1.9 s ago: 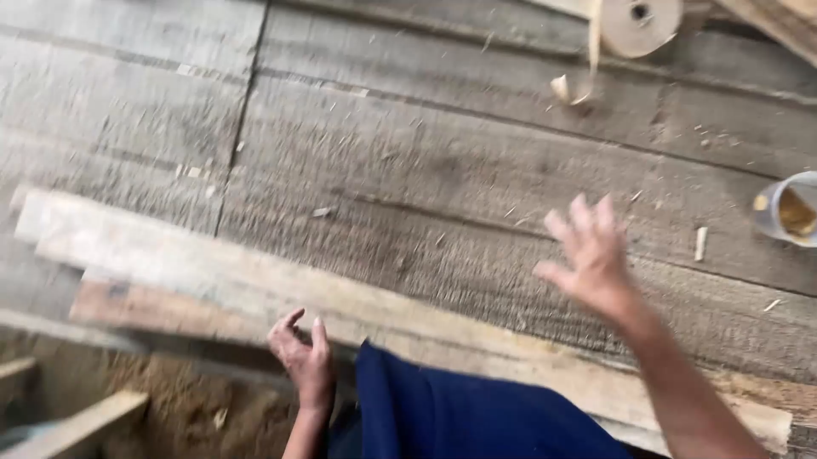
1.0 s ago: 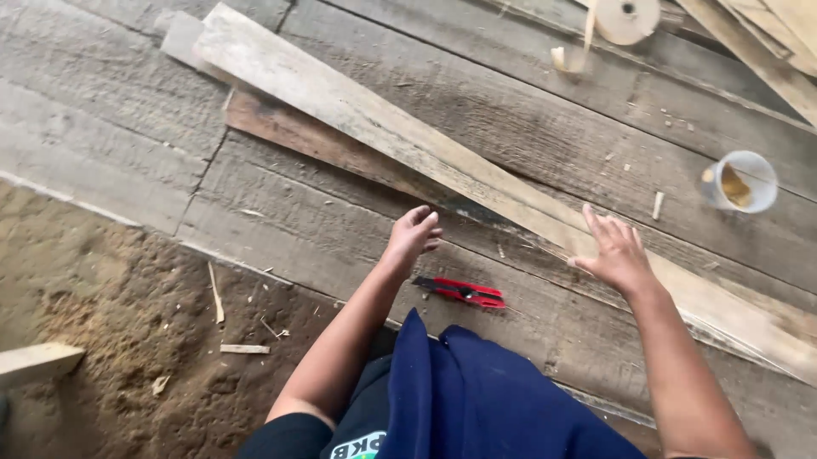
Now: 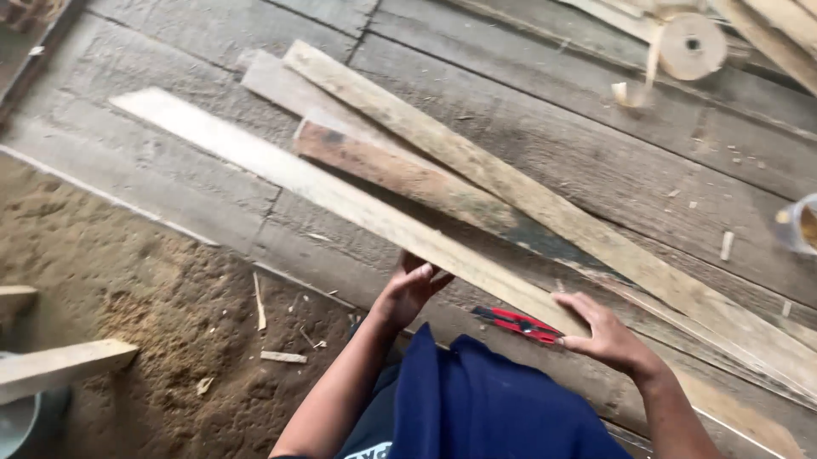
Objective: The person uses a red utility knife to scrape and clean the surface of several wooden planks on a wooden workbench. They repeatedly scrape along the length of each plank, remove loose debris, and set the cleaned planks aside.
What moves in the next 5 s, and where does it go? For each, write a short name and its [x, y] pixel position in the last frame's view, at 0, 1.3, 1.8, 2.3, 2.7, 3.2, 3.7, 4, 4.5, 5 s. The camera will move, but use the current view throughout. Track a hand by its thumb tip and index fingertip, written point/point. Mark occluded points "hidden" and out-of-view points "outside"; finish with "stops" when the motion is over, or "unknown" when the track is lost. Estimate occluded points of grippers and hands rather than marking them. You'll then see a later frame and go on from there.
red utility knife: [521, 325] [515, 323] [433, 303] [460, 287] [419, 278] [320, 254] [426, 267] [485, 323] [487, 332] [558, 308]
pale plank with dark streak: [447, 255] [328, 240] [323, 238] [302, 221] [292, 225] [252, 237] [253, 236] [252, 234] [258, 238] [325, 183]
left hand: [434, 267]/[423, 229] [331, 247]/[329, 250] [328, 243]/[329, 250] [329, 240]/[330, 237] [272, 234]/[250, 209] [230, 218]/[226, 203] [226, 221]/[225, 200] [224, 212]/[220, 199] [234, 223]/[220, 199] [310, 183]/[305, 176]
right hand: [558, 343]/[552, 298] [516, 338]/[519, 315] [414, 321]/[427, 278] [451, 291]/[461, 272] [406, 286]/[412, 263] [325, 262]/[324, 248] [422, 276]/[427, 259] [471, 335]/[486, 319] [479, 339]/[488, 325] [551, 297]/[561, 285]

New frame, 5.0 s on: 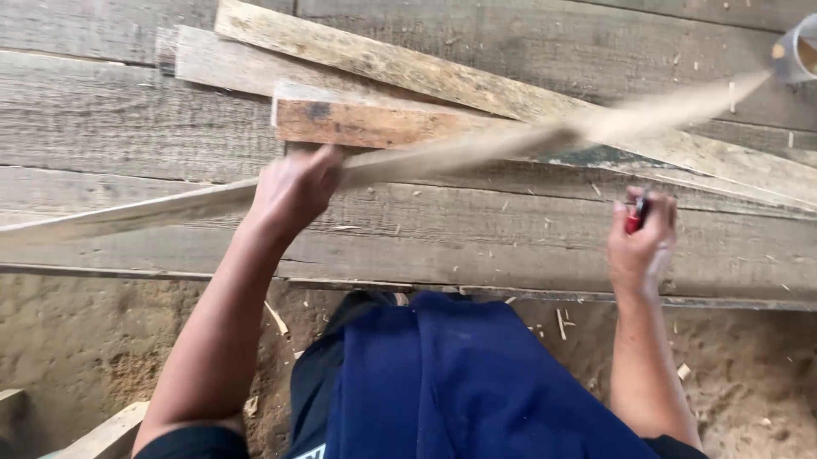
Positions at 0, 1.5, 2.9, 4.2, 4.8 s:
red utility knife: [636, 215] [549, 241] [559, 247] [649, 154] [657, 191]
pale plank with dark streak: [351, 171] [256, 258] [249, 245] [335, 231] [335, 231]
yellowish speckled plank: [536, 103] [536, 103] [536, 103] [536, 103] [604, 156]
left hand: [338, 177]/[329, 172] [251, 229]/[242, 222] [257, 247]/[232, 225] [338, 238]/[296, 206] [495, 200]/[456, 189]
right hand: [622, 207]/[633, 192] [535, 256]/[533, 229] [555, 263]/[554, 243] [645, 172]/[662, 122] [641, 202]/[659, 159]

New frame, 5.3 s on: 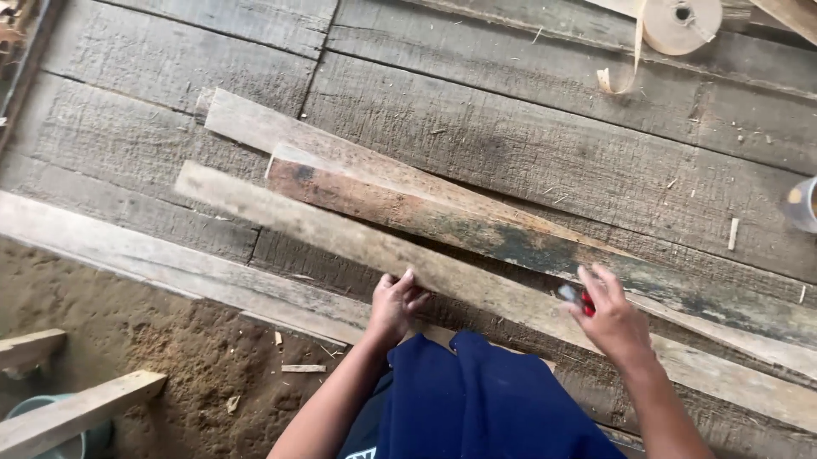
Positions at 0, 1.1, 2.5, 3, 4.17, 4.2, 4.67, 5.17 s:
red utility knife: [585, 302] [520, 271] [476, 147] [432, 80] [638, 61] [641, 60] [649, 62] [720, 27]
yellowish speckled plank: [492, 291] [517, 314] stops
orange plank with dark green stain: [555, 255] [479, 245] [385, 95] [358, 41] [365, 16] stops
left hand: [411, 271]/[409, 275] [377, 233]/[370, 234] [353, 127]/[340, 101] [354, 65]/[332, 46] [359, 28]/[329, 15] [359, 29]/[329, 16] [362, 35]/[331, 17] [363, 37]/[333, 15]
right hand: [566, 305]/[580, 269] [531, 270]/[523, 242] [460, 157]/[465, 121] [418, 86]/[420, 57] [627, 70]/[643, 61] [631, 68]/[650, 51] [639, 67]/[643, 78] [708, 32]/[727, 17]

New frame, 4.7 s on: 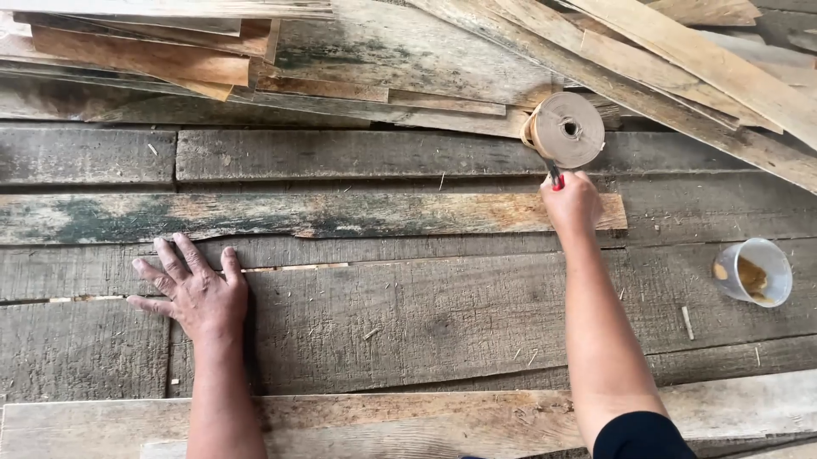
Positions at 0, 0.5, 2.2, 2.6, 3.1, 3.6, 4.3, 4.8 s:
red utility knife: [557, 180] [617, 149] hidden [598, 214] [576, 312] [580, 451] [632, 406] outside
whitish plank with knot: [485, 440] [485, 440] [485, 440] [485, 440] [485, 440] [536, 389] [536, 380] [539, 400]
left hand: [228, 251]/[173, 236] [229, 250]/[175, 231] [219, 235]/[157, 226] [212, 237]/[152, 230] [344, 386]/[313, 349] outside outside/[427, 425] outside/[452, 438]
right hand: [549, 185]/[556, 195] [605, 152]/[622, 141] [566, 210]/[570, 189] [569, 214]/[599, 193] [574, 320]/[571, 299] outside/[570, 430] [626, 419]/[620, 394] outside/[637, 431]

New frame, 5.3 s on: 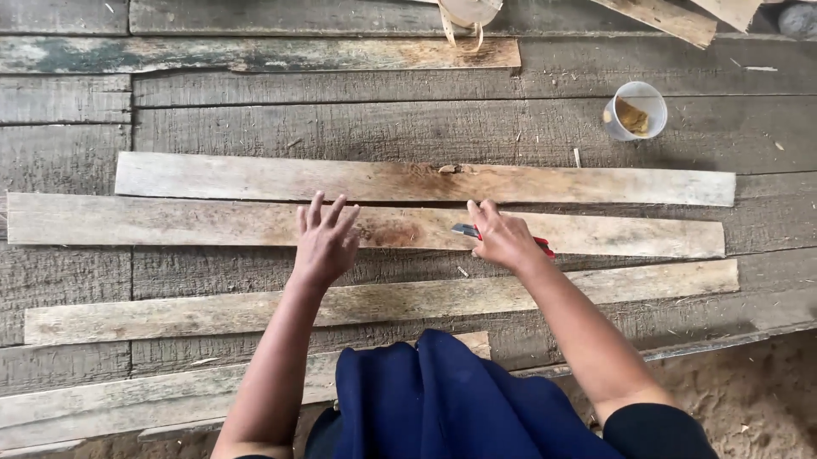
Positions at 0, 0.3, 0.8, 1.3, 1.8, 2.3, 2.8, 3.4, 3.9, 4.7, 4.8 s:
red utility knife: [483, 235] [515, 229] [690, 305] [726, 305] [717, 310] [732, 331] [760, 336] [690, 299] [806, 269] [766, 279] [722, 277]
pale plank with reddish patch: [383, 228] [401, 221] [578, 251] [724, 274] [715, 272] [723, 287] [755, 293] [699, 187] [594, 224] [726, 285] [733, 283]
left hand: [355, 238]/[358, 206] [336, 243]/[344, 192] [534, 284]/[554, 234] [637, 298]/[678, 256] [583, 318]/[602, 267] [609, 331]/[613, 280] [637, 340]/[644, 286] [746, 262]/[707, 233] [576, 216]/[572, 205] [545, 310]/[537, 302] [542, 316]/[533, 306]
right hand: [478, 257]/[471, 210] [512, 230]/[511, 201] [682, 265]/[700, 269] [736, 273]/[743, 280] [735, 274]/[735, 285] [743, 293]/[746, 298] [776, 299]/[784, 306] [678, 307]/[679, 281] [798, 275]/[785, 252] [755, 301]/[749, 253] [709, 299]/[703, 258]

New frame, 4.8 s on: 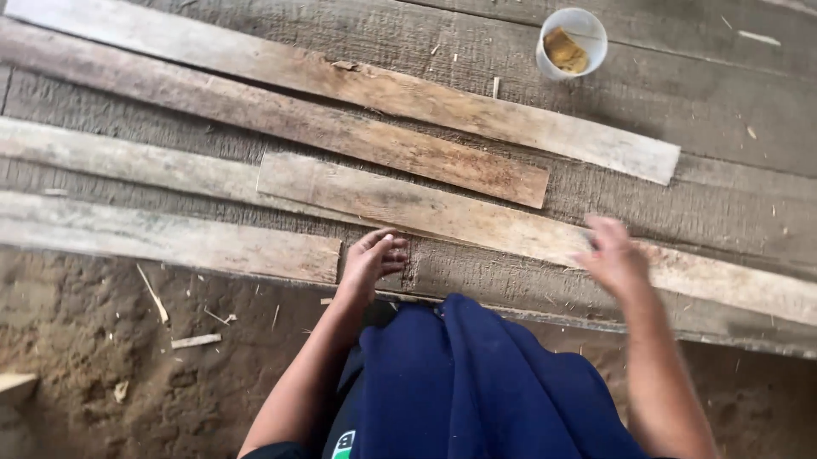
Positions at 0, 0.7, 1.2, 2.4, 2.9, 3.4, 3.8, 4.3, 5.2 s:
red utility knife: [595, 242] [586, 281] [611, 302] [674, 302] [700, 304] [703, 305] [688, 298] stops
pale plank with reddish patch: [600, 249] [653, 292] [662, 308] [721, 316] [730, 316] [748, 321] [747, 319] [726, 313] [719, 318]
left hand: [391, 237]/[395, 231] [339, 284]/[316, 265] [352, 275]/[344, 262] [422, 279]/[402, 268] [425, 280]/[401, 268] [440, 276]/[414, 272] [433, 268]/[415, 265] [417, 281]/[397, 266] [446, 287]/[423, 258]
right hand: [574, 263]/[584, 219] [572, 299]/[573, 249] [608, 320]/[604, 272] [667, 318]/[671, 290] [688, 320]/[691, 297] [693, 315]/[702, 303] [691, 315]/[689, 288] [687, 321]/[689, 298] [665, 319]/[689, 303]

